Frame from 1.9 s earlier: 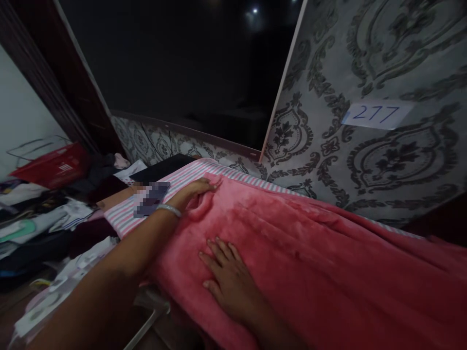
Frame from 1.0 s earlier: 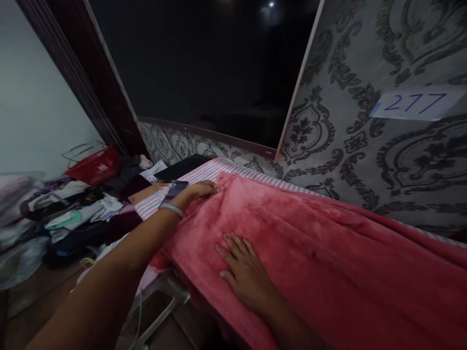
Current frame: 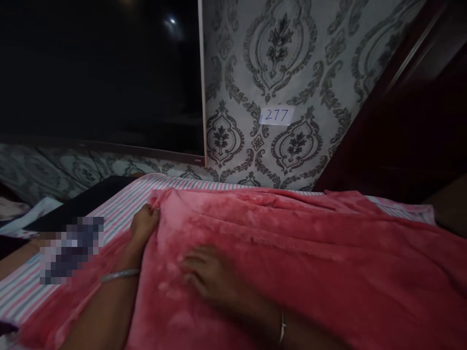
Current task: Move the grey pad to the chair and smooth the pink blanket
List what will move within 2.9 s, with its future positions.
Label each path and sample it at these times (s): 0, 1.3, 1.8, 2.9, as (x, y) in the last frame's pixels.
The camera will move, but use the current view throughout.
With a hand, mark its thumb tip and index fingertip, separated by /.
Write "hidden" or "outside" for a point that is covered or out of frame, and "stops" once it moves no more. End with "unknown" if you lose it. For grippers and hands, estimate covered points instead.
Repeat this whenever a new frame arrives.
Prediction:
pink fleece blanket: (292, 262) (270, 246) (269, 241) (285, 269)
right hand: (186, 273)/(179, 269) (206, 195)/(209, 198) (190, 193)/(195, 198) (259, 203)/(256, 207)

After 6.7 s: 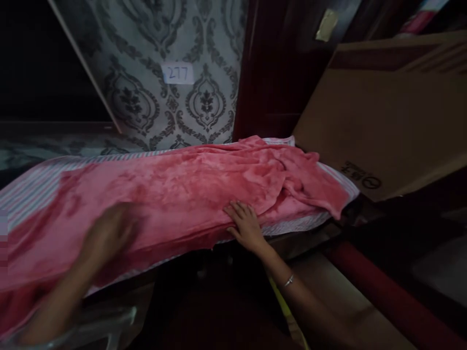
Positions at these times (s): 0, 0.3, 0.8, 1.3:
pink fleece blanket: (182, 194) (178, 186) (182, 185) (219, 191)
right hand: (227, 227)/(224, 209) (226, 226)/(224, 207) (251, 213)/(245, 203) (245, 228)/(238, 219)

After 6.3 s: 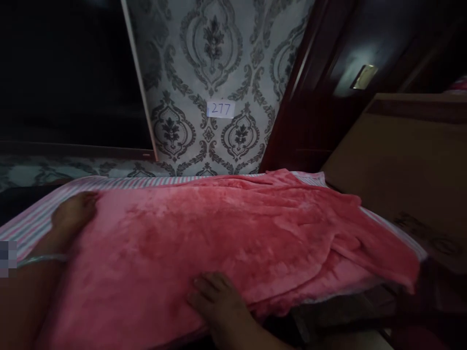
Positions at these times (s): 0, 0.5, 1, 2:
pink fleece blanket: (215, 238) (209, 232) (213, 225) (222, 233)

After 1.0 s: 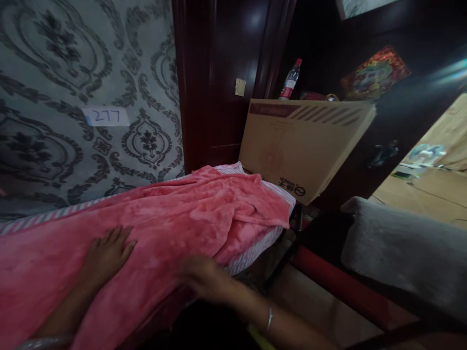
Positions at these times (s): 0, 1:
pink fleece blanket: (124, 253) (133, 257)

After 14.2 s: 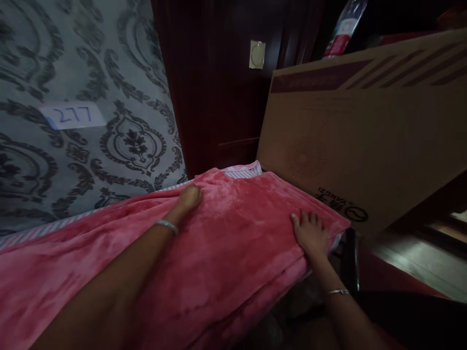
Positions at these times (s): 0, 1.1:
pink fleece blanket: (131, 267) (163, 243)
left hand: (202, 191)/(202, 195) (236, 179)/(233, 175)

